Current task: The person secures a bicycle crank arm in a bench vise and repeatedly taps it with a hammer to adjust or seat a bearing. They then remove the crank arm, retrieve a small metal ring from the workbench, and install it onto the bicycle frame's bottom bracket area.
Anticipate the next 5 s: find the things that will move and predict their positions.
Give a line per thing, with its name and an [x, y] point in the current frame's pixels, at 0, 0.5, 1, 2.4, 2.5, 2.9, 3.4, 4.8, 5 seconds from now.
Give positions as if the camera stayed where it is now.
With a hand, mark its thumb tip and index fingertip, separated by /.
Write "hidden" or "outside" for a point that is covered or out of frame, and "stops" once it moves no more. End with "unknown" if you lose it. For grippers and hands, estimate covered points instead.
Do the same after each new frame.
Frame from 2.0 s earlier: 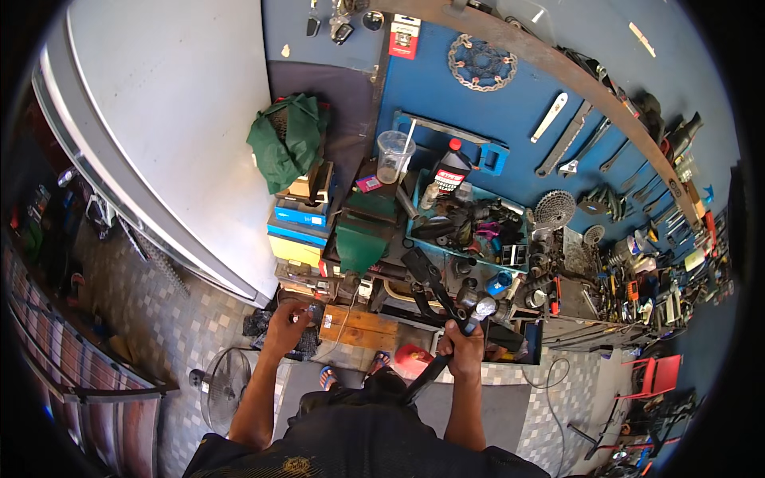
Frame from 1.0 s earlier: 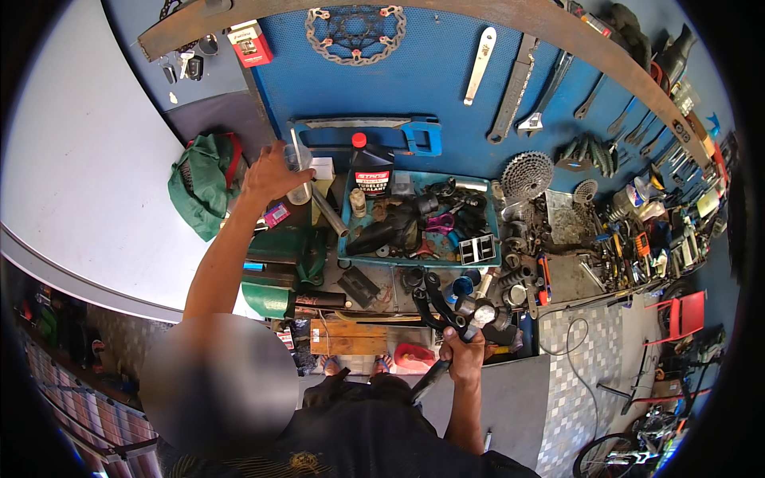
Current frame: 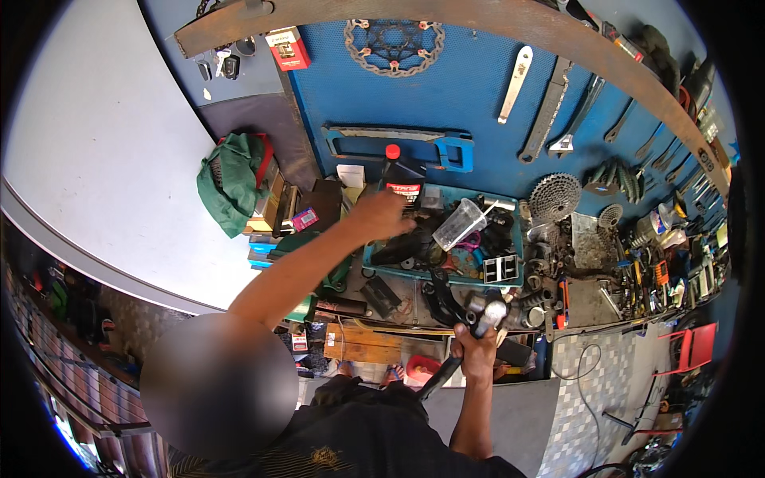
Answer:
hammer with black handle: [466, 345] [408, 263] [397, 245] [389, 285] [386, 285] [381, 278] [378, 284] [384, 285] [385, 286]
black bicycle crank arm: [446, 301] [364, 239] [343, 217] [343, 268] [342, 265] [336, 259] [339, 261] [338, 267] [337, 268]
small metal punch: hidden hidden [283, 206] [273, 255] hidden hidden hidden hidden hidden
left hand: [411, 228]/[401, 204] [291, 209]/[291, 204] [300, 204]/[303, 201] [287, 255]/[290, 244] [290, 250]/[294, 239] [311, 249]/[314, 242] [319, 254]/[321, 243] [304, 261]/[313, 247] [303, 261]/[311, 249]
right hand: [457, 324]/[464, 325] [387, 248]/[393, 247] [372, 229]/[381, 225] [379, 268]/[370, 256] [378, 265]/[368, 254] [376, 252]/[367, 240] [380, 251]/[374, 239] [371, 270]/[370, 256] [371, 271]/[371, 257]

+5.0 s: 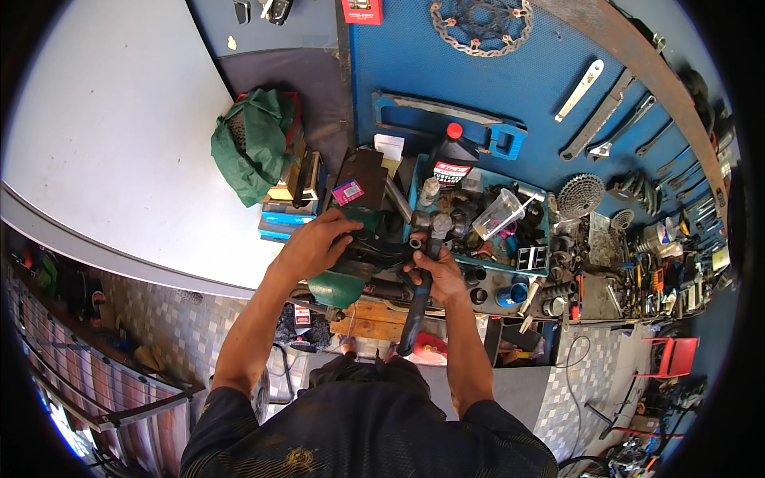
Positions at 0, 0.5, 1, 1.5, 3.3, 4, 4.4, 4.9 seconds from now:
hammer with black handle: [428, 269] [430, 271] [424, 271] [424, 272] [429, 273] [441, 227] [426, 222] [425, 218]
small metal punch: hidden hidden hidden [308, 219] [360, 232] [368, 229] stops
left hand: [348, 240]/[358, 227] [349, 247]/[356, 235] [350, 248]/[353, 236] [313, 228]/[321, 198] [363, 239]/[366, 229] stops
right hand: [415, 253]/[413, 237] [416, 254]/[414, 238] [412, 249]/[412, 235] [410, 249]/[411, 236] [407, 251]/[411, 251] [408, 232]/[423, 212] [390, 228]/[406, 209] [390, 222]/[406, 202]

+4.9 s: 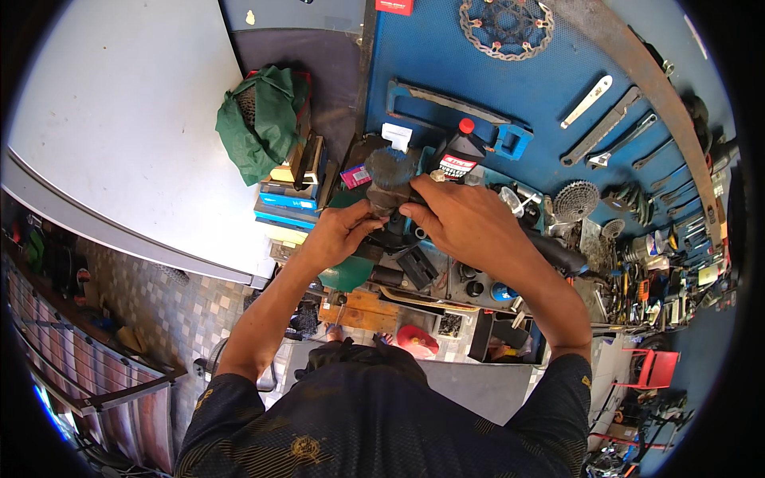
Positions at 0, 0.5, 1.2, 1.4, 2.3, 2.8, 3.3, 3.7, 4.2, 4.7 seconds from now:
hammer with black handle: [445, 203] [453, 216] [437, 257] [435, 254] [435, 248] stops
small metal punch: [380, 217] [374, 210] stops
right hand: [411, 204]/[426, 186] [420, 221]/[436, 204] [412, 229]/[421, 232] [412, 226]/[419, 229] [414, 224]/[416, 222] stops

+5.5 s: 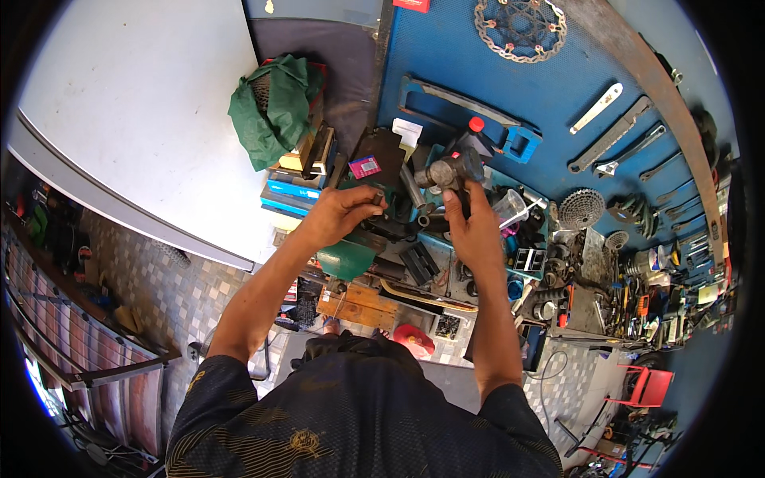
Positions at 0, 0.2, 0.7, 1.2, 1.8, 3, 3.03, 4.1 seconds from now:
hammer with black handle: [463, 197] [451, 190] [474, 133] [456, 180] [437, 246] [471, 304] [473, 306] [480, 314]
black bicycle crank arm: [397, 228] [397, 228] [397, 228] [397, 228] [397, 228] [469, 251] [470, 255] [482, 251]
small metal punch: [378, 200] [377, 200] [376, 200] [374, 200] [362, 191] [359, 204] [371, 210] [431, 222]
left hand: [376, 211]/[380, 203] [377, 211]/[380, 203] [374, 212]/[380, 203] [374, 212]/[379, 204] [365, 194]/[369, 188] [378, 210]/[380, 199] [389, 219]/[391, 205] [453, 231]/[451, 226]
right hand: [444, 195]/[454, 186] [433, 197]/[443, 173] [450, 159]/[466, 140] [429, 190]/[441, 167] [413, 236]/[418, 221] [496, 268]/[484, 267] [498, 272]/[487, 271] [508, 263]/[483, 274]

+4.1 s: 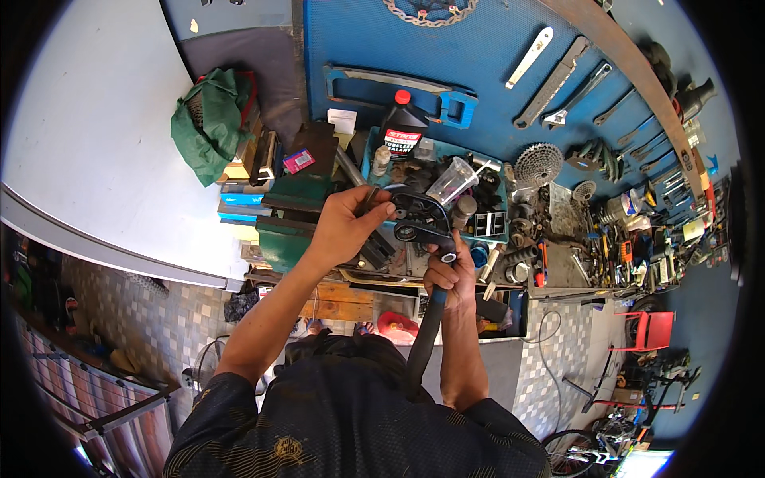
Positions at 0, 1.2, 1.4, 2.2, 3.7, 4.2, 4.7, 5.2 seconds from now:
hammer with black handle: [440, 287] [417, 231] [404, 225] [372, 220] [384, 207] [390, 162] [344, 158] [339, 89]
black bicycle crank arm: [422, 221] [369, 215] [356, 219] [322, 213] stops
small metal punch: [366, 202] [253, 168] [244, 172] [290, 186] [301, 191] stops
left hand: [389, 206]/[389, 202] [269, 183]/[275, 167] [250, 182]/[262, 166] [295, 193]/[298, 182] [307, 200]/[304, 192] stops
right hand: [460, 230]/[433, 245] [408, 209]/[404, 206] [392, 208]/[389, 203] [352, 206]/[353, 200] [356, 198]/[364, 187] [366, 169]/[370, 156] [320, 168]/[332, 143] [325, 120]/[338, 92]

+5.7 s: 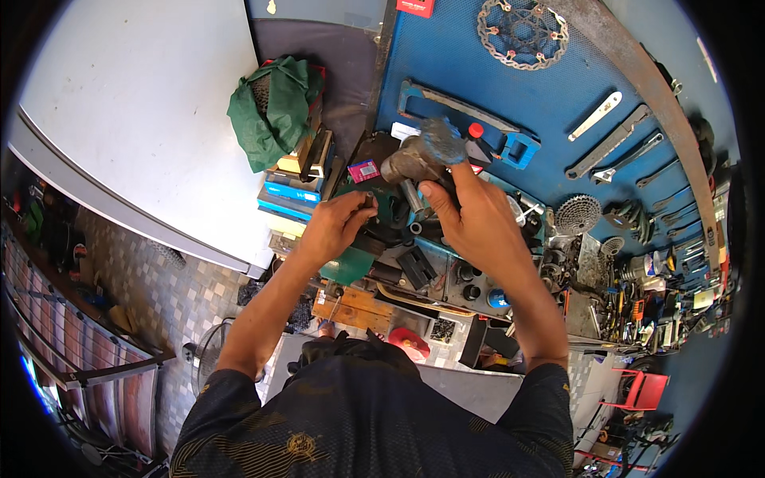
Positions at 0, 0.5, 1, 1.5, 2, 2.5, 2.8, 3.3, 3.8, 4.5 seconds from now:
hammer with black handle: [447, 179] [436, 246] [436, 237] [434, 232] [434, 230] [434, 228] [435, 227] [435, 227] [435, 226] [435, 195]
small metal punch: [369, 202] [362, 198] [353, 189] [371, 195] [371, 194] [371, 197] [370, 198] [368, 199] [367, 198] [369, 205]
left hand: [371, 213]/[370, 206] [367, 209]/[366, 204] [355, 200]/[358, 196] [371, 207]/[371, 200] stops
right hand: [425, 195]/[439, 165] [409, 239]/[420, 221] [410, 236]/[417, 215] [409, 234]/[416, 213] [410, 233]/[416, 211] [412, 232]/[417, 211] [413, 232]/[417, 211] [413, 231]/[417, 208] [414, 234]/[419, 205] [405, 197]/[420, 174]

